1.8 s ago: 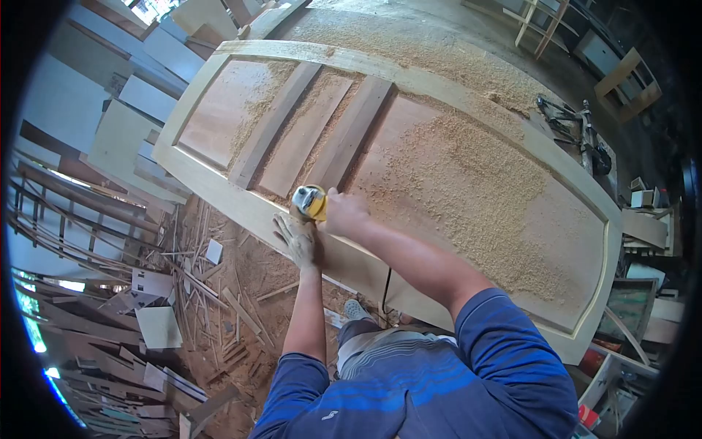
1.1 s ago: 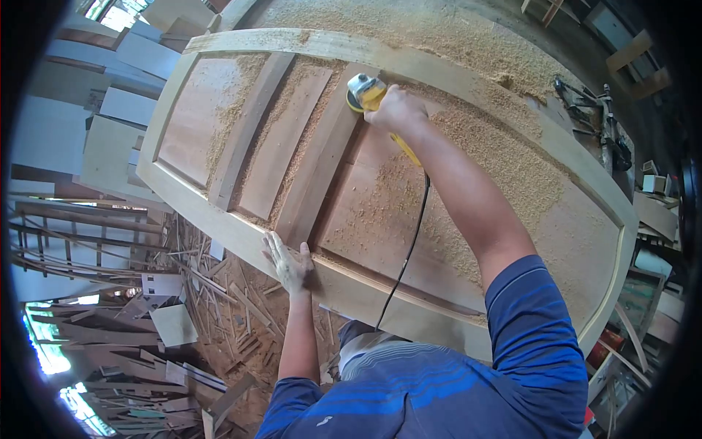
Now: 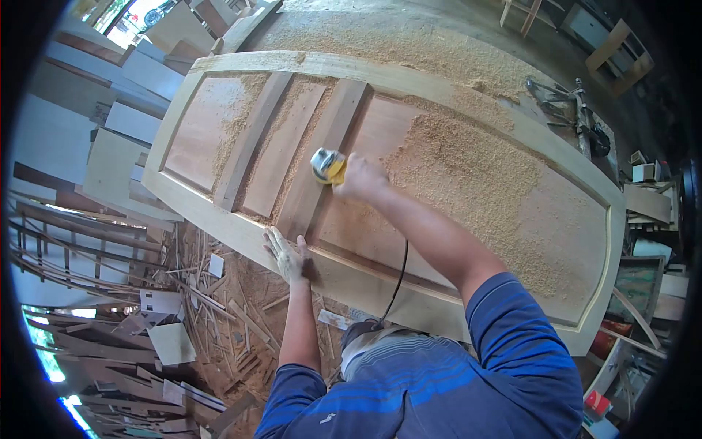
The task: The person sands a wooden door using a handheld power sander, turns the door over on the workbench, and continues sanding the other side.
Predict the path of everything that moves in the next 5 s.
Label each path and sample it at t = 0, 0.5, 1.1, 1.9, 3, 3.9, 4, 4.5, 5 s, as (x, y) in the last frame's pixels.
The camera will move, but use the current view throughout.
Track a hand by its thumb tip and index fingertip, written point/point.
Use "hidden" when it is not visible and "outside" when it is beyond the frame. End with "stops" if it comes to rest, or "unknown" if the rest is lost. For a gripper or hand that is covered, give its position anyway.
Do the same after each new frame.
yellow corded power sander: (342, 172) (318, 165) (363, 77) (315, 196) (215, 206) (217, 191) (213, 201) (239, 130) (272, 75)
left hand: (300, 238)/(270, 228) (299, 239)/(276, 226) (298, 237)/(275, 223) (286, 241)/(292, 233) (203, 204)/(226, 208) (205, 191)/(229, 193) (201, 201)/(225, 201) (229, 195)/(220, 177) unknown
right hand: (336, 191)/(357, 164) (315, 181)/(334, 156) (348, 78)/(367, 72) (298, 200)/(330, 187) (211, 211)/(223, 204) (217, 197)/(226, 188) (211, 206)/(219, 198) (235, 142)/(253, 127) (263, 86)/(282, 78)

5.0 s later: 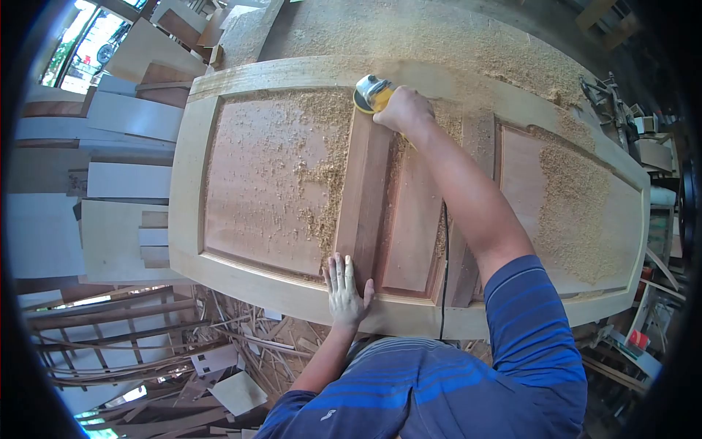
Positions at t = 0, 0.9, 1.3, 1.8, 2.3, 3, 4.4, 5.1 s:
yellow corded power sander: (385, 102) (379, 220) (375, 302) (403, 211) (405, 114) (407, 176) (247, 303) (187, 222)
right hand: (380, 121)/(397, 105) (381, 241)/(397, 209) (381, 314)/(386, 292) (405, 232)/(420, 204) (400, 132)/(418, 112) (406, 198)/(420, 173) (252, 311)/(251, 293) (189, 237)/(196, 216)

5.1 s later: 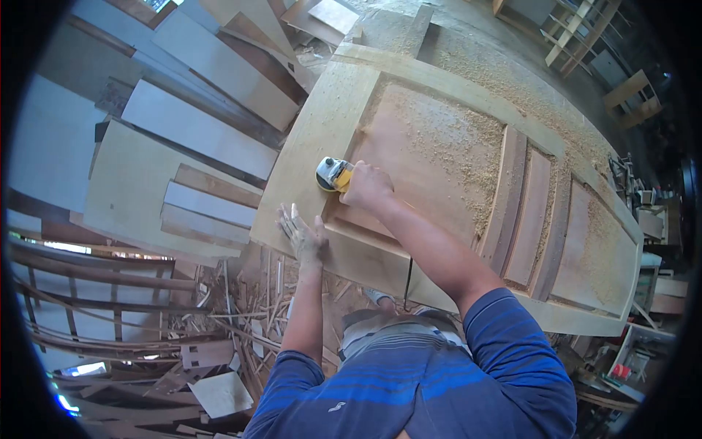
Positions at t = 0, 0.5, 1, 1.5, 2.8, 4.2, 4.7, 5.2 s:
yellow corded power sander: (348, 180) (362, 119) (384, 71) (369, 117) (362, 85) (302, 192) (343, 86) (366, 64)
left hand: (318, 219)/(291, 206) (317, 216)/(295, 202) (313, 215)/(294, 199) (310, 218)/(291, 203) (327, 215)/(310, 197) (312, 234)/(280, 224) (315, 218)/(290, 202) (316, 218)/(291, 199)
right hand: (347, 198)/(361, 177) (357, 135)/(374, 124) (374, 77)/(391, 73) (365, 131)/(380, 120) (357, 97)/(370, 89) (305, 207)/(308, 186) (339, 97)/(353, 87) (356, 72)/(372, 65)

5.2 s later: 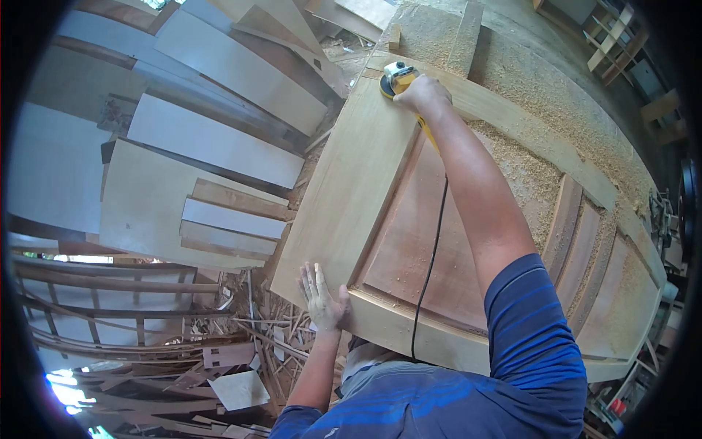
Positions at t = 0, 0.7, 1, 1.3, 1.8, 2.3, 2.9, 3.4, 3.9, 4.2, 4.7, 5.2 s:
yellow corded power sander: (409, 90) (332, 242) (308, 254) (344, 167) (389, 81) (352, 139) (301, 273) (354, 301) (304, 267) (323, 207) (404, 105) (352, 222)
left hand: (342, 287)/(315, 265) (331, 296)/(291, 291) (326, 291)/(287, 284) (332, 262)/(298, 240) (364, 194)/(337, 161) (313, 268)/(284, 250) (287, 287)/(314, 272) (346, 312)/(372, 296) (291, 276)/(317, 263) (325, 262)/(307, 244) (311, 231)/(276, 213) (271, 253)/(241, 248)
right hand: (396, 103)/(416, 90) (334, 261)/(347, 233) (312, 272)/(316, 248) (346, 187)/(358, 165) (375, 89)/(396, 78) (342, 155)/(362, 141) (299, 282)/(310, 264) (357, 311)/(368, 296) (301, 276)/(313, 258) (325, 222)/(339, 199) (389, 113)/(410, 101) (357, 241)/(368, 219)

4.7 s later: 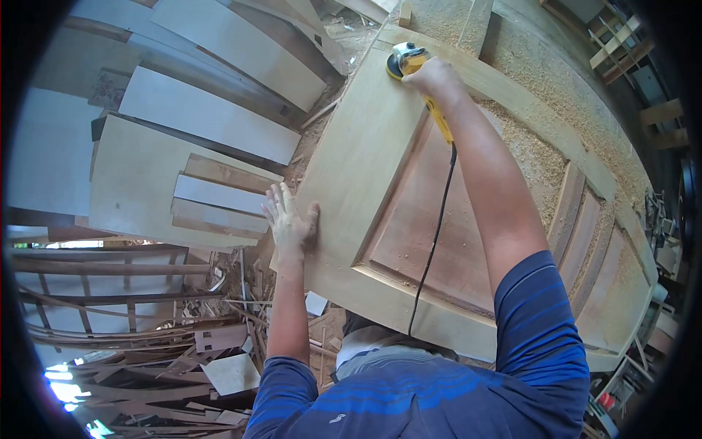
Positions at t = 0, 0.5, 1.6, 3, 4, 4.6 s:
yellow corded power sander: (419, 78) (364, 193) (503, 97) (605, 204) (450, 58) (408, 28)
left hand: (316, 204)/(279, 184) (272, 227)/(240, 223) (388, 157)/(369, 123) (388, 158)/(373, 125) (450, 44)/(450, 71) (404, 10)/(414, 32)
right hand: (404, 84)/(424, 74) (369, 214)/(380, 191) (491, 99)/(508, 99) (602, 193)/(607, 201) (450, 62)/(456, 67) (409, 29)/(420, 33)

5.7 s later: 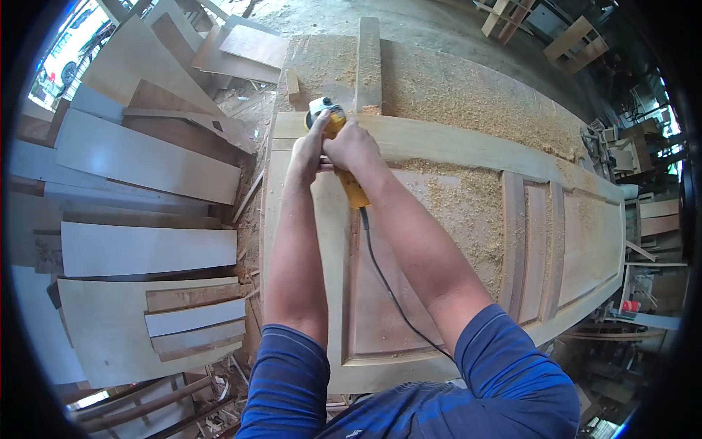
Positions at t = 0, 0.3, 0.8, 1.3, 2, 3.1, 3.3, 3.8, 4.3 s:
yellow corded power sander: (338, 140) (381, 143) (454, 152) (504, 163) (545, 172) (500, 167) (454, 160) (320, 150) (326, 160)
left hand: (326, 113)/(334, 137) (375, 115)/(377, 140) (457, 127)/(447, 148) (509, 141)/(495, 161) (555, 156)/(538, 168) (506, 148)/(486, 163) (456, 137)/(439, 156) (304, 129)/(312, 150) (307, 138)/(319, 161)
right hand: (322, 142)/(349, 134) (369, 144)/(393, 137) (445, 151)/(461, 148) (500, 161)/(510, 159) (545, 170)/(549, 169) (496, 168)/(500, 165) (443, 162)/(451, 158) (303, 156)/(321, 145) (309, 165)/(331, 152)

